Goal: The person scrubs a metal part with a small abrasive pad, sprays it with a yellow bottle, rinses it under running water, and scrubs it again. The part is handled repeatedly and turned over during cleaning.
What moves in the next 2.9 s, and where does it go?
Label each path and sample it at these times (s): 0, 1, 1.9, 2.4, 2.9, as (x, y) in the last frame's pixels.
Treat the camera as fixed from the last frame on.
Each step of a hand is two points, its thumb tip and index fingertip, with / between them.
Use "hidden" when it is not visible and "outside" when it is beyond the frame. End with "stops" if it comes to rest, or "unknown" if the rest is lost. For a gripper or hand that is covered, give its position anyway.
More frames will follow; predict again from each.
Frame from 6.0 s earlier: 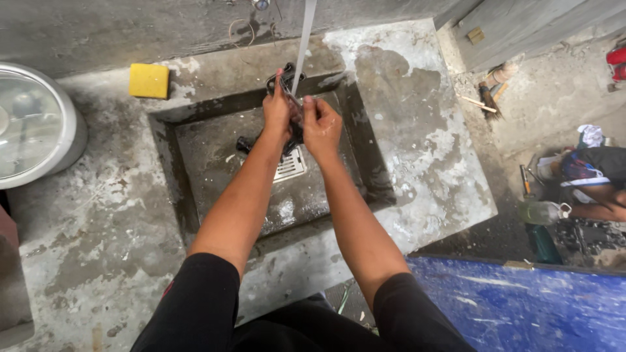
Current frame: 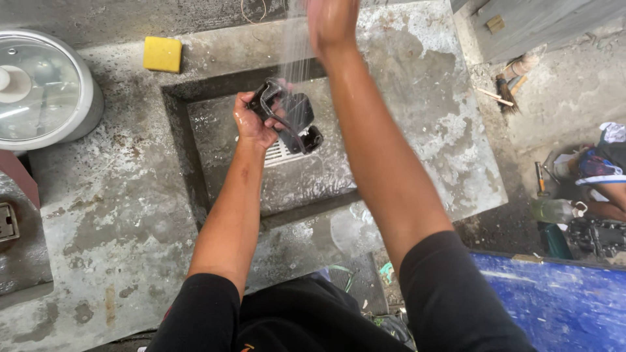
left hand: (250, 87)/(280, 80) (236, 101)/(266, 85) (334, 107)/(331, 76) (335, 113)/(316, 74) (326, 90)/(318, 73)
right hand: outside/(307, 1) (316, 106)/(297, 116) (333, 100)/(322, 86) (330, 89)/(309, 79) (332, 78)/(304, 73)

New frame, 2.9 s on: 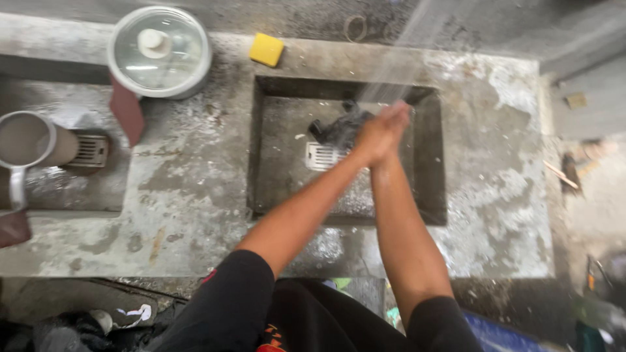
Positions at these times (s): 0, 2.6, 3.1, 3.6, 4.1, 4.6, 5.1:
dark metal caliper bracket: (350, 135) (349, 161) (352, 157) (337, 144) (262, 144) (153, 181) (76, 229)
left hand: (404, 115)/(399, 98) (358, 156)/(345, 126) (358, 155)/(346, 125) (337, 135)/(323, 104) (261, 137)/(237, 110) (162, 190)/(117, 159) (78, 228)/(22, 213)

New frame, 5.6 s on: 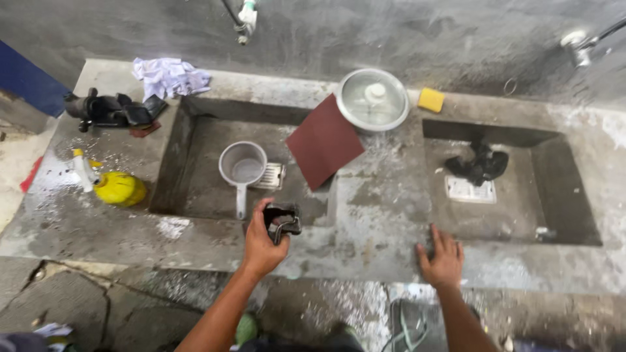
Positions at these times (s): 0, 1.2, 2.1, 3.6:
dark metal caliper bracket: (282, 223) (206, 225) (170, 234) (165, 228)
left hand: (283, 233)/(268, 199) (215, 225)/(191, 197) (181, 236)/(178, 237) outside
right hand: (416, 247)/(434, 224) (309, 250)/(333, 240) (189, 220)/(196, 221) outside/(320, 296)

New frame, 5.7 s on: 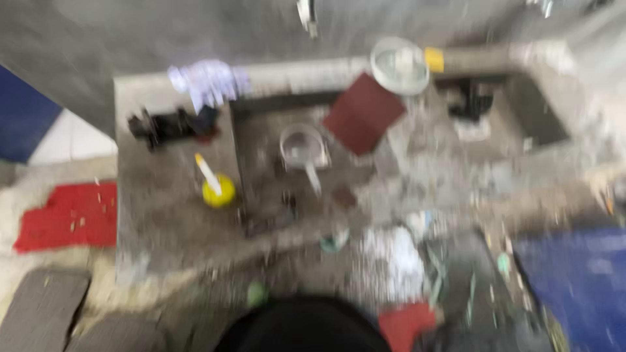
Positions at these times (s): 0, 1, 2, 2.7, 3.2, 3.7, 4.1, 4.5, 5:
dark metal caliper bracket: (269, 217) (269, 217) (269, 217) (269, 217) (269, 217) (269, 217) (269, 217) (269, 217) (285, 218)
left hand: (226, 340)/(210, 342) (224, 328)/(237, 328) outside (290, 333)/(284, 320) (197, 324)/(196, 325) (173, 269)/(169, 264) (237, 251)/(231, 233) (248, 242)/(232, 225) (282, 223)/(273, 223)
right hand: (370, 337)/(367, 330) (361, 322)/(351, 322) (351, 342)/(346, 343) (370, 285)/(372, 283) (368, 312)/(369, 310) (332, 230)/(333, 230) (339, 205)/(340, 205) (348, 215)/(357, 203) (340, 201)/(347, 191)

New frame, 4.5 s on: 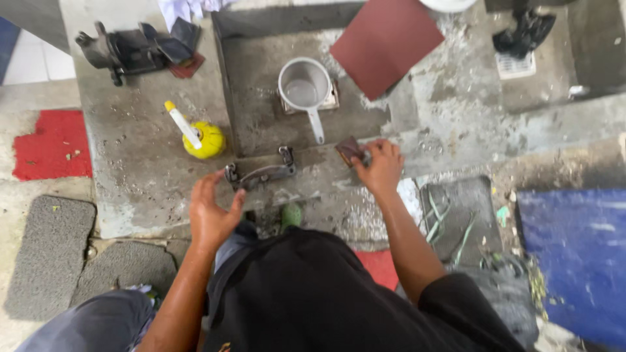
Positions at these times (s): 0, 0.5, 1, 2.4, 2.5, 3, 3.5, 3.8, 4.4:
dark metal caliper bracket: (261, 171) (281, 164) (296, 169) (283, 168) (286, 168) (293, 162) (290, 163) (268, 153) (244, 173)
left hand: (240, 191)/(220, 172) (280, 168)/(268, 168) (294, 178)/(287, 159) (286, 175)/(280, 162) (286, 177)/(281, 165) (288, 178)/(280, 167) (285, 180)/(280, 168) (268, 168)/(258, 161) (240, 157)/(248, 157)
right hand: (355, 160)/(366, 147) (347, 144)/(356, 132) (312, 157)/(323, 132) (285, 166)/(297, 133) (290, 162)/(297, 134) (297, 166)/(295, 141) (284, 173)/(290, 139) (261, 184)/(265, 144) (252, 165)/(242, 152)

